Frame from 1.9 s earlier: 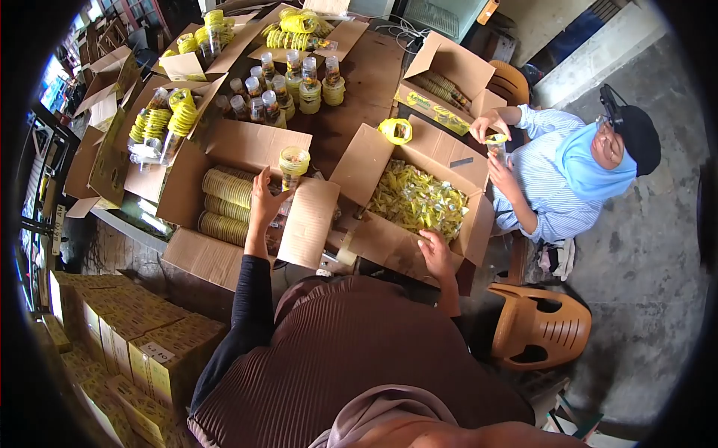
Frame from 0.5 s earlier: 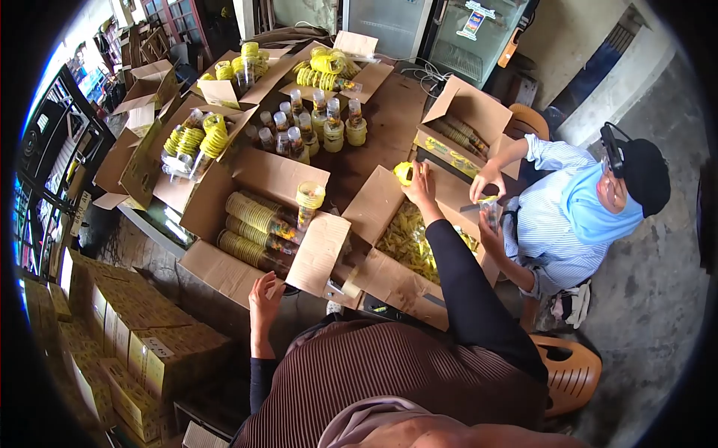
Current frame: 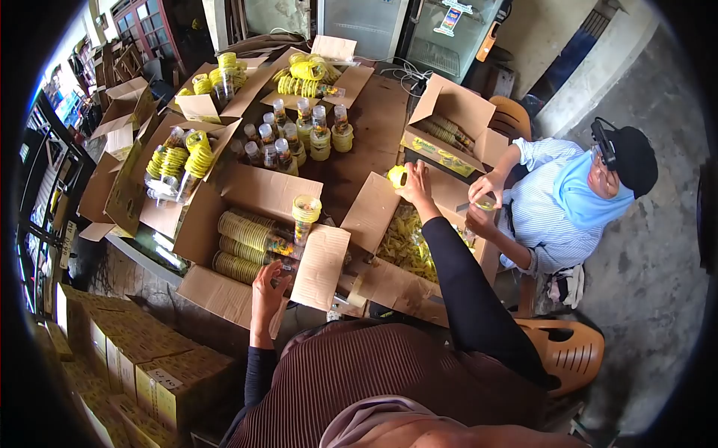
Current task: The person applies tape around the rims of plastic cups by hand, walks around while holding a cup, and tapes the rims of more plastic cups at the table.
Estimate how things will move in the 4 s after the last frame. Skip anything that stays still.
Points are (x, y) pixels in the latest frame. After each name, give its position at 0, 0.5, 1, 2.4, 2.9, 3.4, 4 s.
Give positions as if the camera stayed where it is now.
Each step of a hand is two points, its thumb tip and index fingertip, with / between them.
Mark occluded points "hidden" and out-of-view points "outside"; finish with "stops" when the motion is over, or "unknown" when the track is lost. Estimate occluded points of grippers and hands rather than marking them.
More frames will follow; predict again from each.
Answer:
clear plastic cup with yellow rim: (399, 177) (406, 181) (382, 337) (139, 352) (82, 296) (59, 264) (48, 256)
left hand: (288, 277)/(279, 260) (302, 275)/(293, 258) (381, 340)/(366, 304) (157, 354)/(147, 341) (91, 297)/(86, 293) (65, 266)/(63, 264) (53, 254)/(52, 258)
right hand: (398, 188)/(406, 165) (403, 188)/(416, 155) (387, 341)/(372, 301) (174, 354)/(167, 347) (102, 274)/(99, 270) (71, 251)/(69, 249) (61, 205)/(60, 205)

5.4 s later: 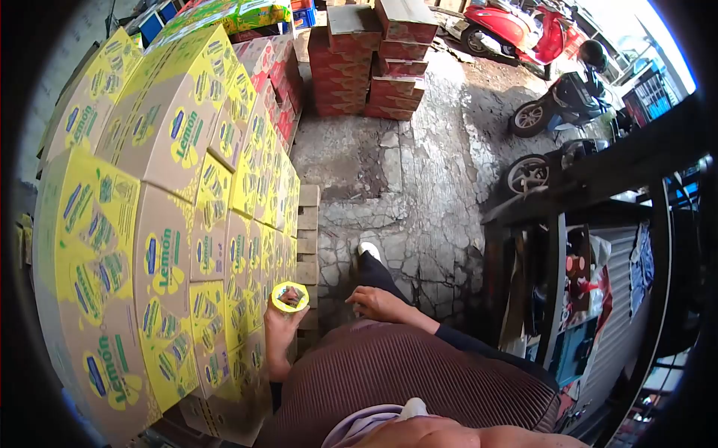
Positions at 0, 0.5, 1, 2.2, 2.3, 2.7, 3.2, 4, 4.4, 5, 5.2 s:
clear plastic cup with yellow rim: (289, 298) (287, 273) (302, 430) outside outside (139, 415) (118, 394) (81, 362) (74, 353) (65, 350) (63, 350)
left hand: (306, 303)/(289, 289) (305, 273)/(285, 269) (315, 424)/(298, 425) outside outside (143, 417)/(134, 409) (121, 399)/(116, 389) (82, 363)/(84, 359) (77, 354)/(76, 349) (67, 350)/(66, 348) (65, 350)/(64, 350)
right hand: (356, 307)/(349, 299) (345, 266)/(336, 259) (326, 384)/(318, 385) outside outside (147, 396)/(143, 392) (118, 366)/(115, 364) (82, 364)/(77, 359) (74, 357)/(69, 352) (65, 353)/(61, 348) (62, 352)/(60, 351)

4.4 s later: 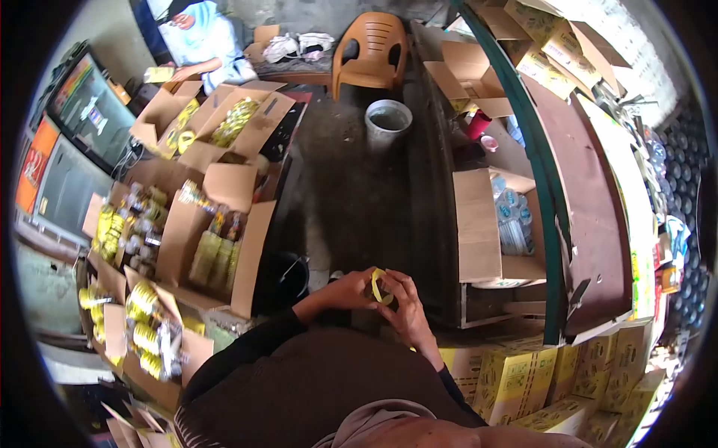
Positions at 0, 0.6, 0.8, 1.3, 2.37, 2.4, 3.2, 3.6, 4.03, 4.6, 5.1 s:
clear plastic cup with yellow rim: (379, 287) (347, 157) (335, 126) (294, 108) (234, 119) (234, 118) (241, 99) (246, 86) (245, 86) (239, 99) (240, 115)
left hand: (379, 303)/(382, 276) (348, 172)/(349, 154) (340, 139)/(335, 126) (302, 117)/(289, 112) (251, 125)/(227, 127) (250, 124)/(227, 126) (254, 104)/(232, 111) (259, 91)/(239, 95) (257, 91)/(239, 95) (252, 103)/(231, 106) (253, 122)/(231, 126)
right hand: (375, 304)/(383, 275) (341, 165)/(346, 136) (333, 133)/(329, 108) (299, 112)/(281, 99) (239, 118)/(218, 115) (239, 118)/(218, 115) (247, 92)/(227, 92) (253, 81)/(233, 81) (251, 80)/(232, 80) (248, 98)/(226, 97) (248, 115)/(225, 111)

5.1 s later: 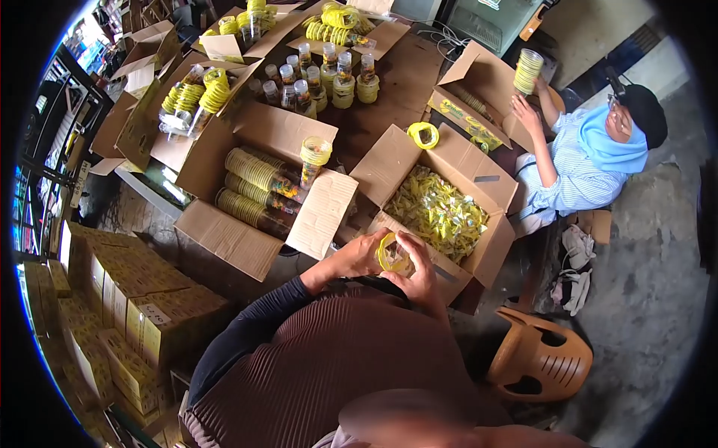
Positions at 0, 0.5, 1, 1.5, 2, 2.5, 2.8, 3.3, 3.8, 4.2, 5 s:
clear plastic cup with yellow rim: (394, 253) (398, 250) (438, 260) (468, 272) (479, 280) (481, 289) (471, 288) (450, 286) (456, 284) (444, 278) (451, 275)
left hand: (381, 272)/(390, 231) (394, 268)/(403, 226) (431, 281)/(442, 239) (459, 290)/(463, 248) (473, 295)/(470, 258) (484, 296)/(482, 273) (473, 299)/(467, 274) (455, 296)/(446, 276) (460, 292)/(453, 275) (451, 283)/(439, 269) (454, 281)/(448, 259)
right hand: (383, 270)/(398, 232) (396, 266)/(402, 255) (437, 278)/(444, 269) (472, 289)/(479, 280) (490, 295)/(492, 289) (483, 287)/(491, 279) (479, 278)/(481, 272) (457, 276)/(460, 272) (462, 266)/(462, 269) (485, 243)/(484, 248) (470, 259)/(473, 252)

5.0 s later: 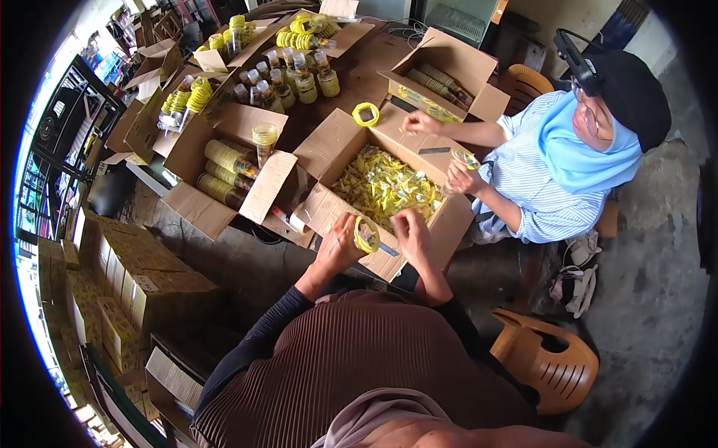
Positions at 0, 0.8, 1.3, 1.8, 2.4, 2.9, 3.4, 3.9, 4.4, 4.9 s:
clear plastic cup with yellow rim: (366, 234) (346, 226) (351, 226) (349, 206) (368, 224) (385, 235) (371, 211) stops
left hand: (371, 242)/(360, 217) (344, 243)/(355, 213) (342, 238)/(353, 217) (347, 225)/(346, 180) (366, 242)/(365, 208) (382, 250)/(384, 224) (373, 226)/(364, 192) (369, 230)/(364, 201) (365, 225)/(362, 199) (363, 222)/(363, 201)
right hand: (392, 221)/(397, 215) (354, 219)/(360, 213) (359, 212)/(365, 217) (407, 201)/(412, 202) (371, 217)/(381, 210) (398, 209)/(405, 209) (410, 199)/(414, 197) (375, 202)/(379, 197) (378, 200)/(381, 196) (388, 192)/(386, 200)

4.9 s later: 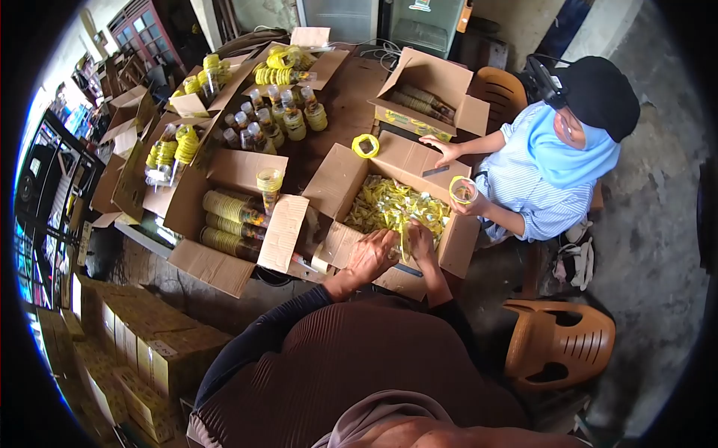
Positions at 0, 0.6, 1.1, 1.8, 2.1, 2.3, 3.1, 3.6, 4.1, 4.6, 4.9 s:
clear plastic cup with yellow rim: (401, 240) (281, 209) (268, 226) (423, 257) (414, 263) (403, 248) (373, 253) (341, 237) (351, 227) (360, 234) (374, 236)
dark flat cutter blade: (408, 270) (408, 270) (408, 270) (408, 270) (408, 270) (408, 270) (408, 270) (408, 270) (402, 269) (415, 254) (423, 245)
left hand: (396, 254)/(394, 235) (296, 208)/(272, 195) (281, 214)/(271, 215) (421, 268)/(415, 242) (415, 272)/(408, 245) (408, 256)/(400, 235) (379, 270)/(380, 241) (349, 252)/(347, 226) (357, 235)/(348, 208) (365, 246)/(359, 236) (380, 247)/(374, 229)
right hand: (411, 221)/(409, 228) (427, 238)/(431, 234) (434, 233)/(438, 226) (426, 253)/(433, 252) (425, 250)/(428, 251) (425, 237)/(427, 235) (385, 238)/(387, 228) (411, 262)/(414, 251) (410, 267)/(416, 253) (432, 247)/(432, 246) (433, 248)/(433, 246)

